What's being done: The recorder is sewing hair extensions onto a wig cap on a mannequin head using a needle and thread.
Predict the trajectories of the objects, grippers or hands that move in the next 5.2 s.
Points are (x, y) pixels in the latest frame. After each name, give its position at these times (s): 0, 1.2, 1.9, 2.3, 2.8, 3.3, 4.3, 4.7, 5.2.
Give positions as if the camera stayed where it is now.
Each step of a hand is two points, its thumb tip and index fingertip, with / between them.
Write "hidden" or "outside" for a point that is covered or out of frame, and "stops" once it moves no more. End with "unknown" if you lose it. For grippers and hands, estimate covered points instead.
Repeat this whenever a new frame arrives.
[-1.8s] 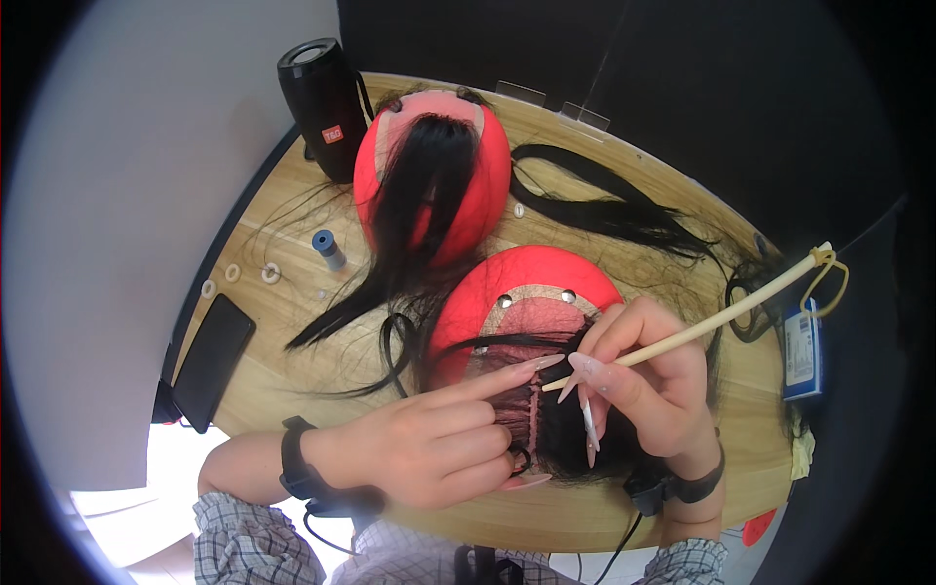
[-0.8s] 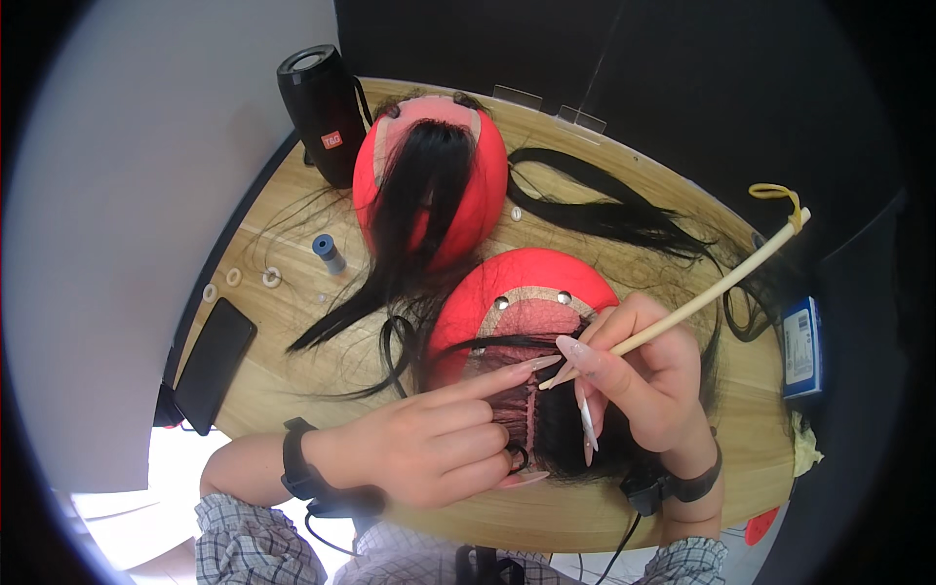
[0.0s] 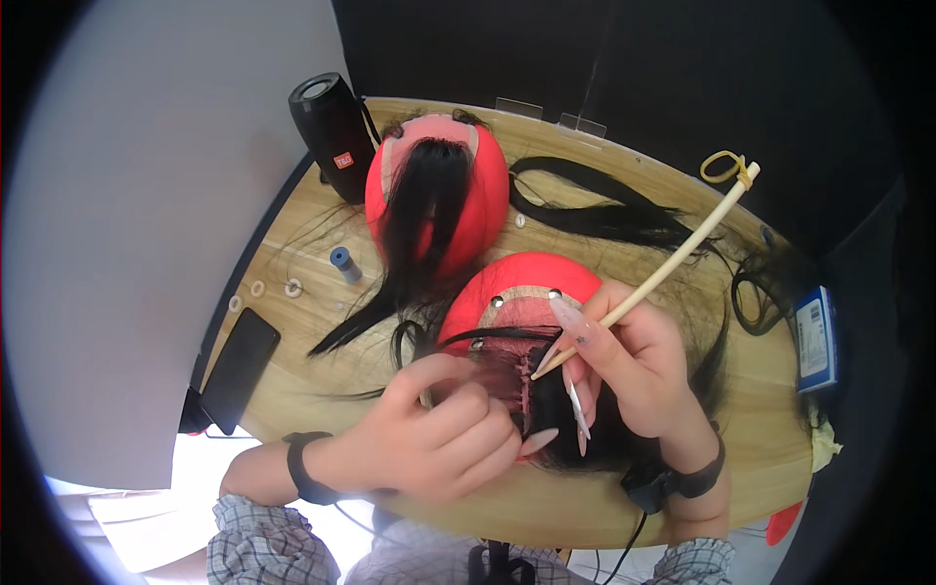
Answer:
wooden hook needle with rubber band: (652, 281) (647, 272) (643, 276) (656, 277) (658, 283) (661, 289) (674, 296) (686, 328) (686, 313)
thin lock of black hair: (475, 336) (475, 335) (432, 388) (429, 386) (430, 387) (429, 387) (431, 394) stops
left hand: (513, 421)/(483, 430) (483, 422)/(473, 428) (516, 473)/(507, 477) (519, 473)/(512, 475) (523, 470)/(512, 473) (524, 468)/(511, 472) (524, 483)/(509, 482) (521, 502)/(493, 504) (516, 506)/(497, 504)
right hand: (576, 324)/(574, 349) (573, 314)/(560, 344) (571, 316)/(565, 344) (564, 332)/(559, 351) (566, 332)/(560, 352) (572, 337)/(563, 356) (577, 340)/(574, 350) (571, 362)/(581, 375) (570, 359)/(580, 366)

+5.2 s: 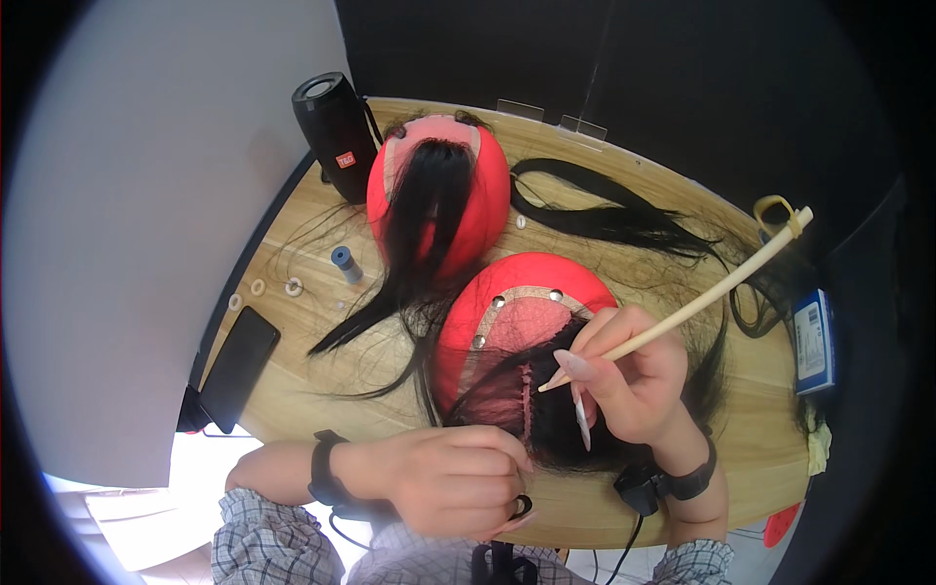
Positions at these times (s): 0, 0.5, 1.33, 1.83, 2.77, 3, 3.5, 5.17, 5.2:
wooden hook needle with rubber band: (684, 313) (677, 300) (821, 255) (830, 252) (655, 353) (735, 290) (791, 331) (652, 370) (643, 367)
thin lock of black hair: (429, 398) (427, 396) (320, 343) (290, 280) (618, 217) (637, 147) (369, 419) (627, 266) (628, 267)
left hand: (516, 504)/(497, 502) (517, 493)/(502, 493) (223, 235)/(251, 287) (237, 103)/(271, 161) (571, 247)/(536, 299) (415, 72)/(423, 201) (525, 176)/(477, 261) (584, 243)/(528, 315) (587, 246)/(527, 317)
right hand: (569, 358)/(580, 365) (585, 325)/(586, 345) (781, 237)/(730, 266) (805, 250)/(802, 272) (651, 251)/(641, 205) (720, 219)/(704, 202) (785, 254)/(798, 197) (627, 318)/(644, 210) (628, 311)/(642, 206)

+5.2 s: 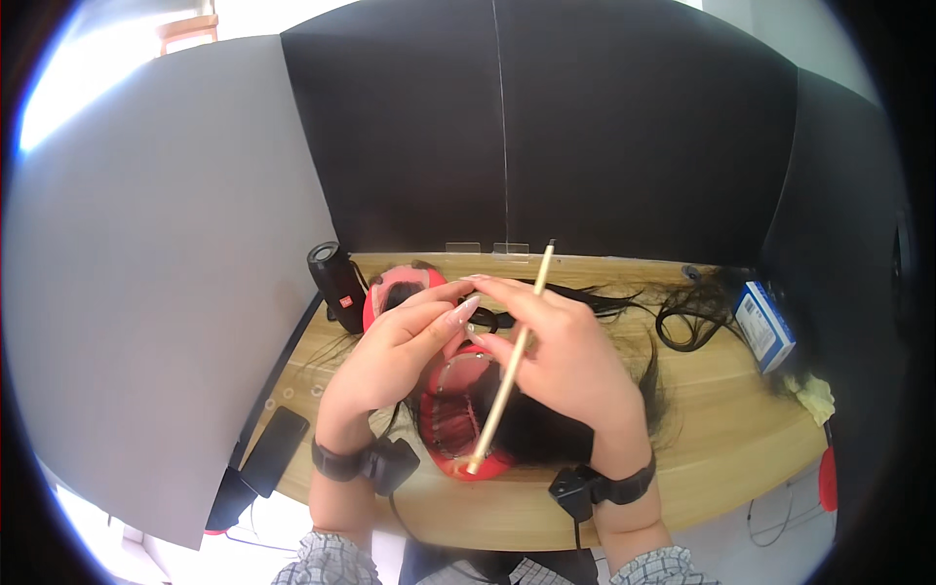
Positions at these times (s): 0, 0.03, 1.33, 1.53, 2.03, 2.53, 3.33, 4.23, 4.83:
wooden hook needle with rubber band: (515, 360) (509, 359) (519, 334) (519, 335) (512, 346) (560, 331) (524, 370) (612, 331) (541, 351)
thin lock of black hair: (483, 314) (484, 315) (474, 302) (490, 302) (483, 306) (488, 301) (488, 313) (440, 355) (439, 381)
left hand: (457, 309)/(448, 350) (460, 310)/(448, 351) (429, 282)/(431, 279) (494, 317)/(482, 304) (467, 299)/(469, 317) (381, 255)/(399, 303) (471, 298)/(496, 299) (443, 402)/(455, 394) (481, 459)/(458, 459)
right hand: (486, 335)/(484, 288) (485, 332)/(482, 287) (514, 299)/(504, 289) (521, 302)/(508, 289) (503, 309)/(498, 297) (551, 305)/(550, 304) (497, 326)/(490, 295) (567, 289)/(515, 301) (492, 373)/(484, 383)

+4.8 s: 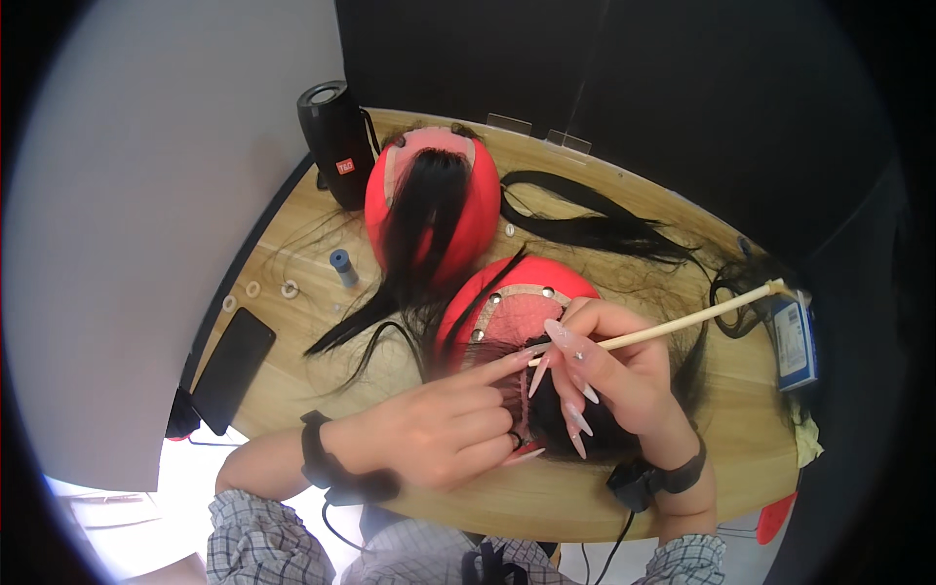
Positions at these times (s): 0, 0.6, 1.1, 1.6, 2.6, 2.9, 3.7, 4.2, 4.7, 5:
wooden hook needle with rubber band: (661, 329) (659, 304) (654, 319) (650, 319) (646, 301) (651, 316) (647, 314) (647, 310) (648, 296) (650, 288)
left hand: (511, 440)/(479, 438) (492, 441)/(481, 446) (496, 447)/(458, 446) (494, 443)/(457, 447) (496, 446)/(456, 445) (498, 446)/(455, 446) (495, 444)/(459, 445) (493, 441)/(457, 446) (494, 442)/(458, 445) (503, 458)/(480, 447)
right hand: (578, 342)/(558, 351) (569, 345)/(555, 346) (563, 350)/(556, 352) (567, 349)/(557, 356) (564, 343)/(555, 353) (566, 348)/(554, 355) (566, 348)/(556, 354) (564, 348)/(555, 353) (565, 344)/(555, 349) (583, 316)/(552, 350)

